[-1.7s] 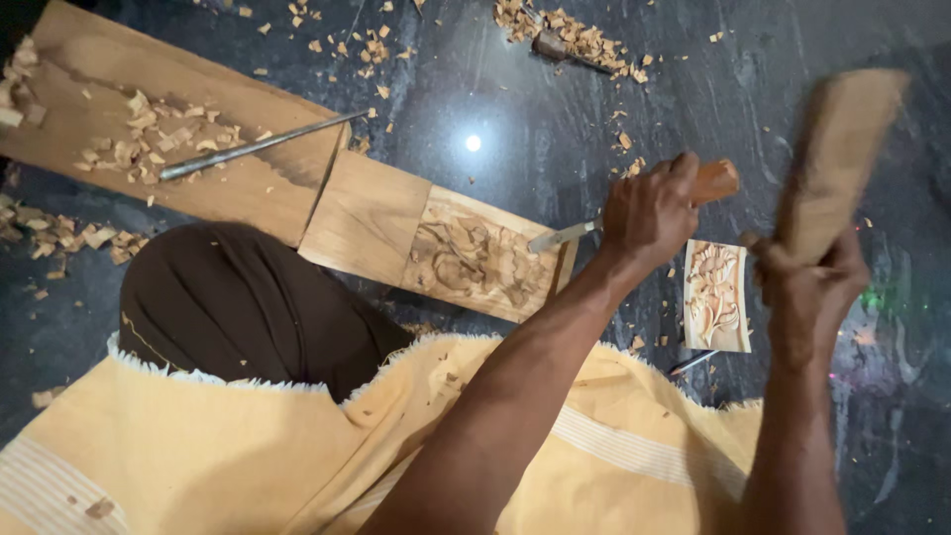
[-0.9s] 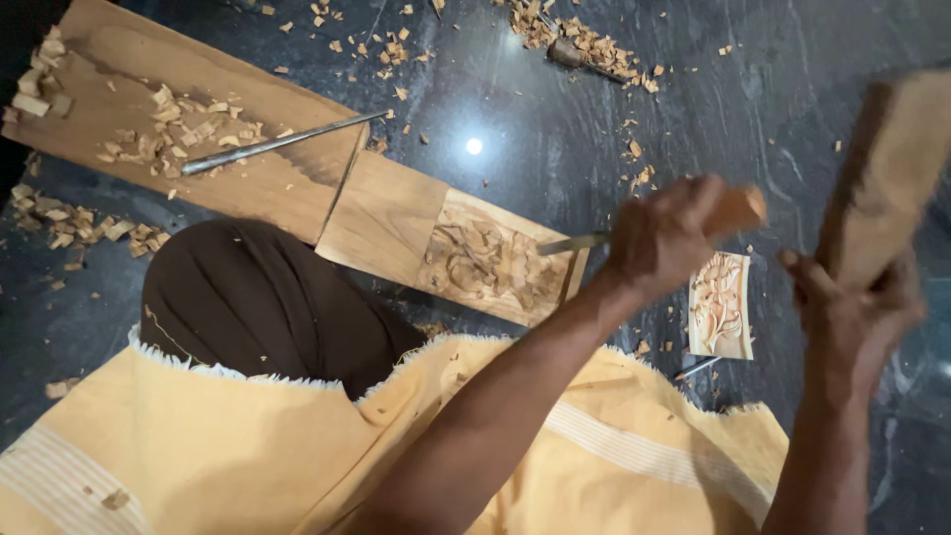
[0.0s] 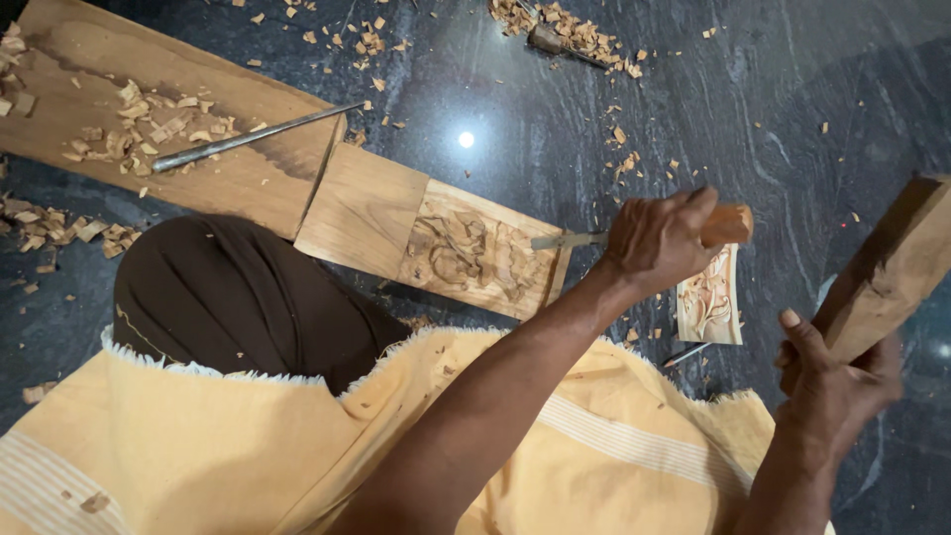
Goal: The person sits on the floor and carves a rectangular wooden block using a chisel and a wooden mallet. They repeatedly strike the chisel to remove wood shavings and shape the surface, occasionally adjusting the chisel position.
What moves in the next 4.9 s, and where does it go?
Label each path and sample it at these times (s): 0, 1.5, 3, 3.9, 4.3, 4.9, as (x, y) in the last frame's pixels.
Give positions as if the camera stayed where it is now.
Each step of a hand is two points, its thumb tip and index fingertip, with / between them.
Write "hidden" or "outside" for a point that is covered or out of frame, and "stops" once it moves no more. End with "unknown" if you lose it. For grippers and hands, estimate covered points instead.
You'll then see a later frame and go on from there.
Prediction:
wooden-handled chisel: (643, 233) (640, 227) (631, 205) (639, 228) (638, 232) (628, 224)
wooden mallet: (883, 279) (887, 262) (767, 174) (884, 242) (892, 242) (759, 227)
left hand: (720, 239)/(702, 217) (723, 234)/(706, 192) (686, 187)/(679, 162) (689, 230)/(707, 196) (675, 228)/(688, 217) (674, 214)/(689, 197)
right hand: (786, 313)/(830, 305) (792, 295)/(826, 298) (741, 248)/(795, 194) (784, 292)/(826, 289) (797, 291)/(843, 277) (704, 283)/(751, 250)

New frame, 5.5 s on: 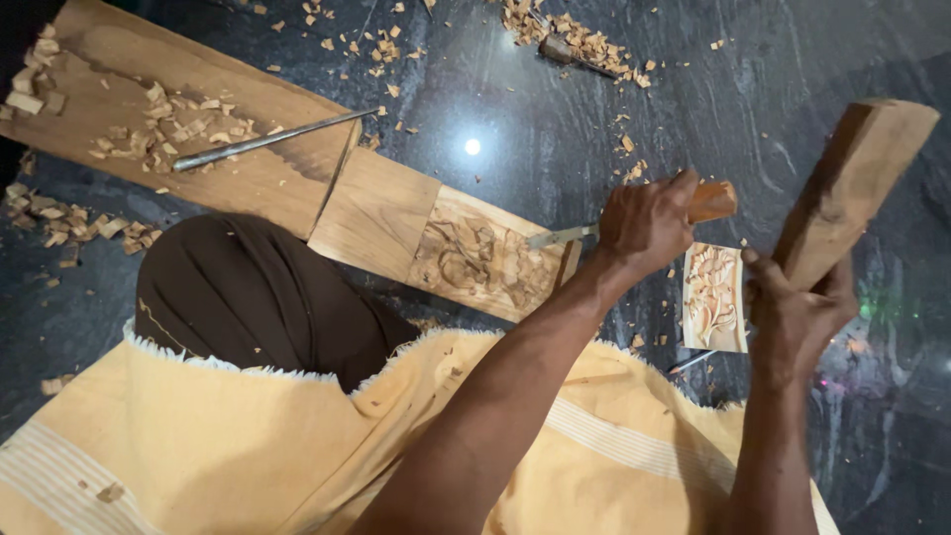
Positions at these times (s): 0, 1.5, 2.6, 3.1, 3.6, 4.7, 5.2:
wooden-handled chisel: (633, 220) (637, 234) (661, 244) (639, 224) (633, 208) stops
wooden mallet: (841, 204) (883, 235) (892, 266) (889, 255) (792, 190) (775, 188) (801, 148)
left hand: (681, 213)/(688, 187) (696, 233)/(694, 217) (747, 258)/(728, 227) (712, 221)/(697, 196) (687, 196)/(678, 169) (685, 187)/(679, 162) (680, 183)/(670, 157)
right hand: (752, 255)/(791, 243) (779, 285)/(830, 274) (796, 309)/(842, 302) (794, 301)/(834, 295) (744, 252)/(804, 210) (741, 258)/(803, 205) (760, 223)/(806, 180)

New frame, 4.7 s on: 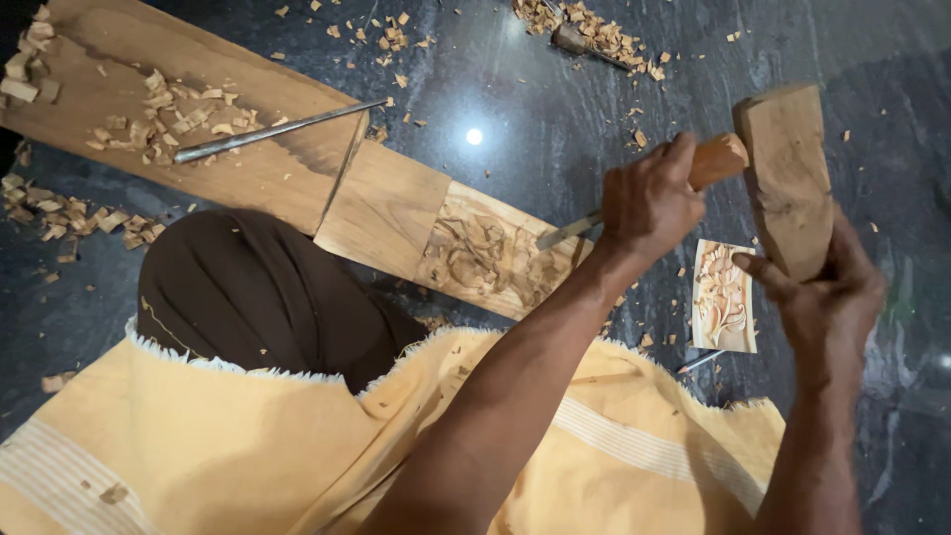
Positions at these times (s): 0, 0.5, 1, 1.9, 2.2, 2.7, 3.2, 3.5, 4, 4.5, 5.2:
wooden-handled chisel: (643, 198) (638, 195) (625, 183) (663, 250) (657, 245) (654, 242) (664, 237) (646, 229) (639, 219) (634, 198) (661, 273)
wooden mallet: (788, 184) (814, 143) (872, 90) (904, 330) (899, 322) (808, 245) (879, 277) (881, 284) (889, 270) (865, 130) (868, 311)
left hand: (692, 180)/(688, 154) (688, 176)/(679, 149) (669, 159)/(653, 135) (750, 257)/(732, 221) (737, 252)/(716, 219) (699, 229)/(704, 214) (724, 238)/(715, 210) (704, 224)/(698, 190) (697, 203)/(688, 187) (676, 172)/(670, 146) (748, 292)/(732, 258)
right hand: (748, 255)/(815, 202) (768, 219)/(817, 176) (789, 172)/(859, 127) (810, 359)/(822, 367) (802, 349)/(835, 349) (756, 305)/(840, 260) (777, 317)/(837, 301) (776, 333)/(841, 314) (788, 319)/(852, 301) (802, 197)/(851, 159) (779, 345)/(839, 329)

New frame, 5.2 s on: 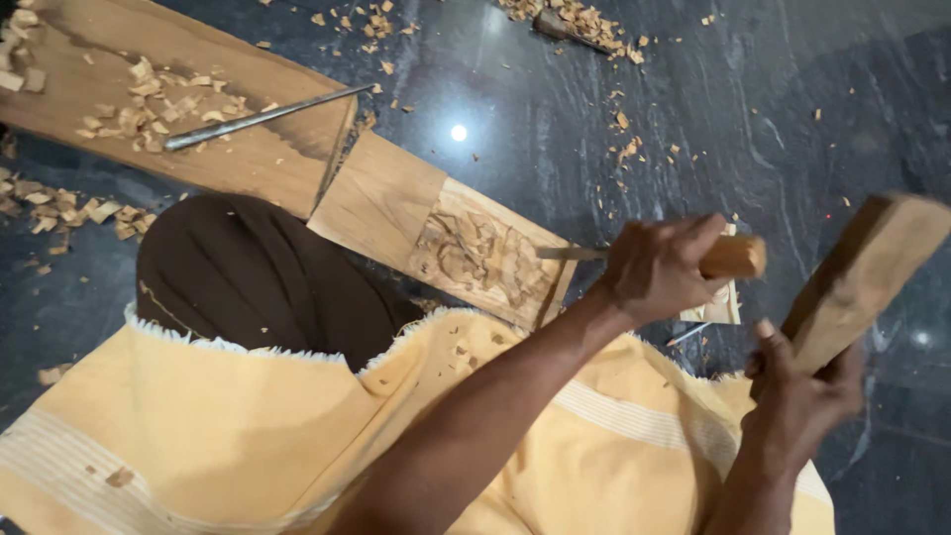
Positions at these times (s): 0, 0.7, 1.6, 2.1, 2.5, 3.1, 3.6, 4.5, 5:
wooden-handled chisel: (651, 256) (642, 241) (644, 264) (645, 259) (653, 276) (645, 273) (655, 286) (646, 292) (644, 300)
wooden mallet: (853, 288) (804, 261) (925, 349) (791, 298) (891, 339) (816, 329) (900, 364) (894, 386) (910, 409)
left hand: (736, 272)/(720, 239) (698, 235)/(696, 218) (698, 275)/(706, 249) (696, 259)/(703, 239) (713, 291)/(722, 267) (695, 282)/(695, 268) (707, 305)/(717, 286) (698, 319)/(703, 293) (711, 329)/(705, 302)
right hand: (766, 324)/(824, 307) (737, 327)/(828, 285) (794, 359)/(851, 353) (715, 347)/(780, 316) (769, 361)/(843, 345) (734, 374)/(816, 348) (771, 379)/(854, 367) (761, 390)/(843, 386) (751, 405)/(877, 416)

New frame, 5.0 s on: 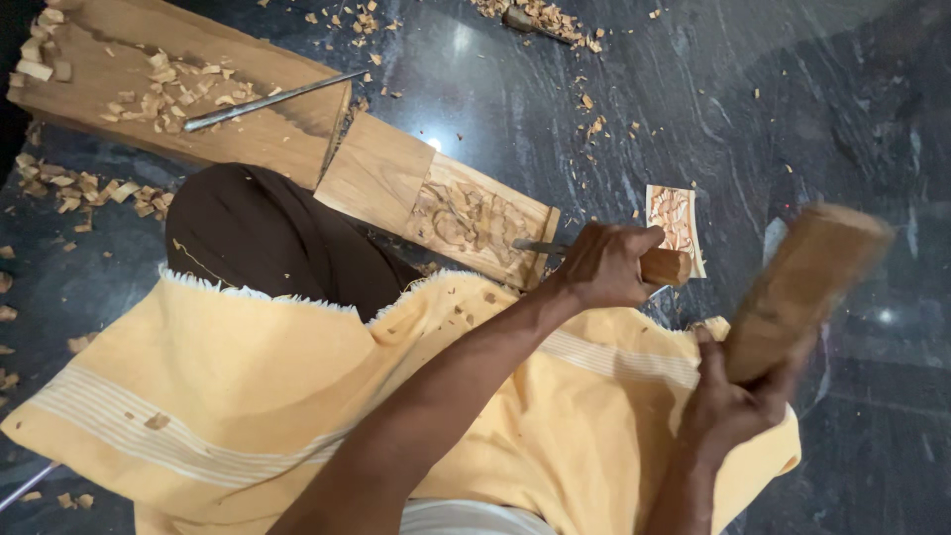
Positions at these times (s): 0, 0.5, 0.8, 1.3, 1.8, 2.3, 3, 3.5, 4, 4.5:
wooden-handled chisel: (602, 257) (493, 109) (404, 147) (308, 121) (168, 102) (189, 91) (234, 90) (205, 93) (248, 91) (301, 93)
wooden mallet: (802, 294) (781, 300) (668, 252) (634, 238) (634, 238) (634, 238) (634, 238) (634, 238) (634, 238) (620, 241)
carved wooden block: (435, 202) (435, 202) (435, 202) (457, 235) (464, 223) (623, 211) (504, 229) (498, 213) (479, 220) (470, 216)
left hand: (661, 274)/(653, 251) (544, 92)/(543, 92) (401, 87)/(402, 90) (244, 55)/(268, 66) (26, 36)/(87, 47) (57, 29)/(108, 46) (153, 19)/(184, 16) (102, 26)/(138, 29) (207, 24)/(202, 21) (296, 15)/(294, 15)
right hand: (700, 334)/(800, 324) (693, 331)/(729, 317) (624, 299)/(656, 268) (490, 277)/(542, 207) (389, 247)/(433, 118) (663, 238)/(699, 209) (582, 262)/(560, 285) (482, 269)/(503, 166) (454, 275)/(481, 166) (590, 299)/(632, 249)

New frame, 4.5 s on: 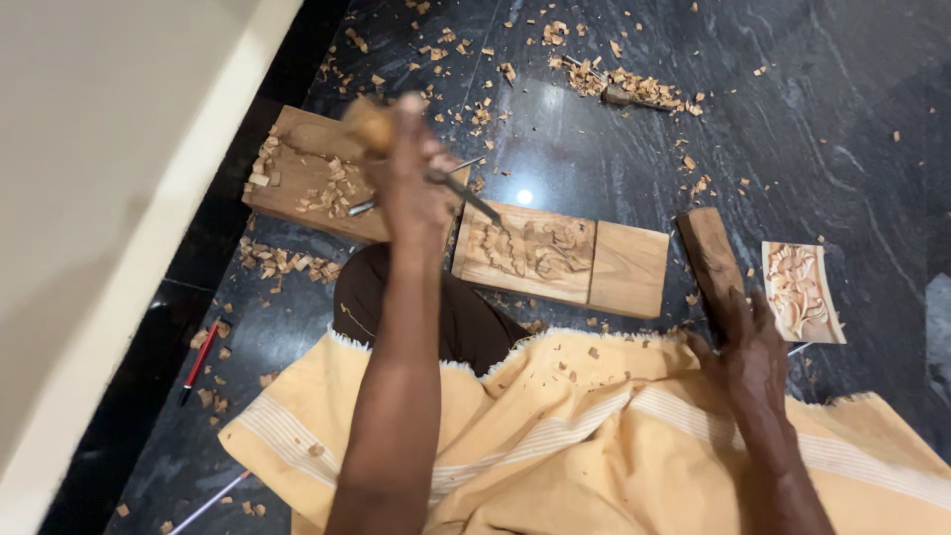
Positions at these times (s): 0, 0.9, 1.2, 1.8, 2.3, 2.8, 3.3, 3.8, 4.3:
wooden-handled chisel: (421, 165) (589, 229) (584, 227) (595, 221) (593, 215) (585, 211) (583, 209) (578, 210) (569, 212)
wooden mallet: (715, 278) (707, 255) (710, 256) (785, 208) (778, 195) (778, 184) (767, 182) (763, 173) (754, 182)
left hand: (420, 110)/(418, 108) (656, 242)/(640, 215) (656, 242)/(636, 213) (640, 220)/(640, 199) (635, 215)/(640, 187) (634, 210)/(631, 181) (630, 206)/(627, 177) (623, 207)/(625, 175) (623, 204)/(610, 198)
right hand: (685, 336)/(733, 285) (692, 319)/(730, 293) (700, 321)/(744, 288) (718, 283)/(773, 250) (707, 260)/(771, 224) (722, 234)/(790, 195) (716, 217)/(776, 187) (743, 214)/(785, 193) (701, 245)/(749, 227)

